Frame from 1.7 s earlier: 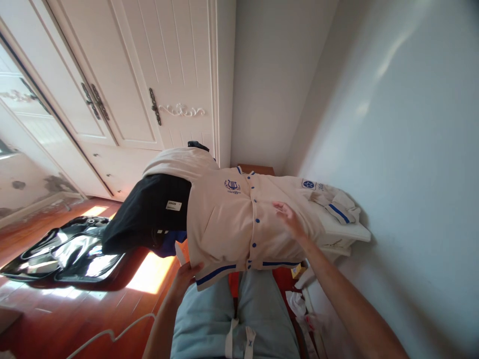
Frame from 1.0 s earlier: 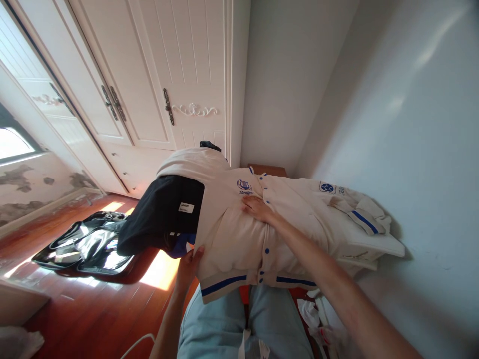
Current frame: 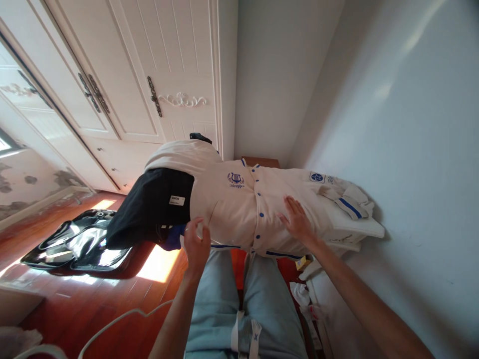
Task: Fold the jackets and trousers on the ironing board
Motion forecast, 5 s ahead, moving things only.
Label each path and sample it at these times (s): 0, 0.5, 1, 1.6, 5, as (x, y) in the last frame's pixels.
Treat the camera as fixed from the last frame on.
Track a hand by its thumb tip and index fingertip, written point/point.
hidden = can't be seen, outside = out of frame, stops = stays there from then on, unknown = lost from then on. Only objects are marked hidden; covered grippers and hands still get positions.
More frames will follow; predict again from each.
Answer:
left hand: (207, 224)/(206, 218) (237, 204)/(236, 196) (237, 202)/(236, 195) (252, 199)/(246, 190) (245, 181)/(251, 180)
right hand: (277, 215)/(277, 199) (296, 218)/(293, 206) (328, 226)/(326, 215) (322, 242)/(323, 244) unknown

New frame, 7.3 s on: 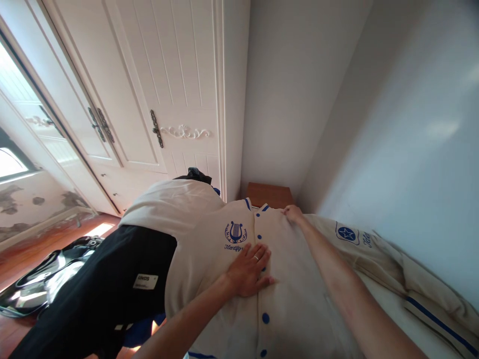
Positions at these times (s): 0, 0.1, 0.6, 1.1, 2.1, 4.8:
cream varsity jacket with blue trim: (263, 274) (264, 274) (271, 272) (269, 269) (268, 275) (263, 289)
left hand: (273, 281)/(272, 253) (275, 282)/(274, 253) (282, 277)/(281, 253) (258, 233)/(265, 227) (275, 265)/(272, 249) (258, 248)/(263, 250)
right hand: (284, 210)/(284, 212) (287, 210)/(287, 212) (290, 209)/(289, 208) (270, 218)/(263, 216) (259, 217)/(252, 213) outside

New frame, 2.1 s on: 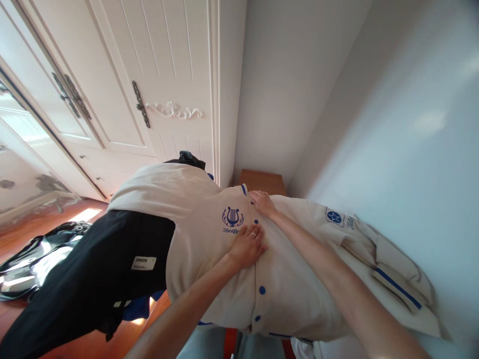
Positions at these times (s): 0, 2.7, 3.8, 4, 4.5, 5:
cream varsity jacket with blue trim: (259, 253) (256, 266) (258, 255) (258, 256) (256, 255) (264, 251)
left hand: (267, 245)/(264, 231) (252, 230)/(256, 232) (247, 300)/(249, 311) (252, 301)/(251, 311) (213, 238)/(211, 233) (185, 189)/(181, 183)
right hand: (252, 202)/(246, 198) (229, 348)/(231, 351) (316, 213)/(313, 215) (307, 213)/(305, 213) (304, 209)/(307, 210) (327, 199)/(329, 200)

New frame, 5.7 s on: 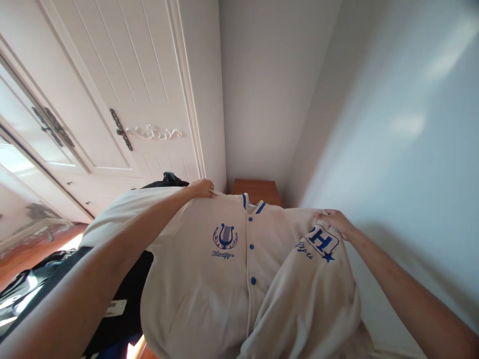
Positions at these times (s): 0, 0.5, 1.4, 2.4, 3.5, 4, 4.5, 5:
cream varsity jacket with blue trim: (253, 279) (269, 272) (268, 271) (268, 285) (270, 276) (269, 281) (271, 279) (271, 276)
left hand: (212, 197)/(210, 195) (230, 200)/(227, 198) (267, 234)/(263, 223) (291, 267)/(283, 260) (284, 276)/(286, 272) (287, 300)/(280, 303) (287, 299)/(275, 308) (286, 253)/(287, 241)

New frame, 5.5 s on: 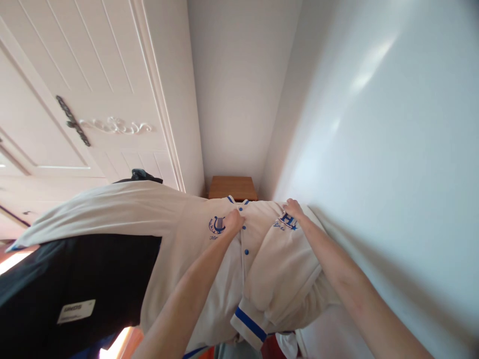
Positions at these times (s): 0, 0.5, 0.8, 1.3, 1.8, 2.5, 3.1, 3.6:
cream varsity jacket with blue trim: (245, 255) (245, 256) (245, 256) (244, 256) (245, 260) (244, 268) (242, 273) (236, 272)
left hand: (245, 219)/(239, 217) (236, 214)/(233, 214) (236, 215)/(236, 213) (239, 217)/(241, 211) (246, 222)/(243, 214) (254, 250)/(250, 236) (251, 263)/(249, 247) (250, 263)/(247, 245)
right hand: (284, 206)/(285, 203) (290, 205)/(287, 202) (290, 206)/(288, 204) (283, 205)/(282, 200) (253, 324)/(245, 278) (266, 338)/(248, 338) (257, 357)/(251, 308) (269, 335)/(247, 321)

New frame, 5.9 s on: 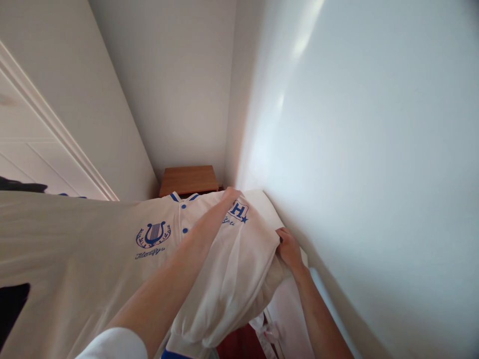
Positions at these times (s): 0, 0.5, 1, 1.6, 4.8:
right hand: (279, 241)/(270, 239) (276, 244)/(271, 230) (279, 246)/(274, 234) (284, 250)/(275, 236) unknown

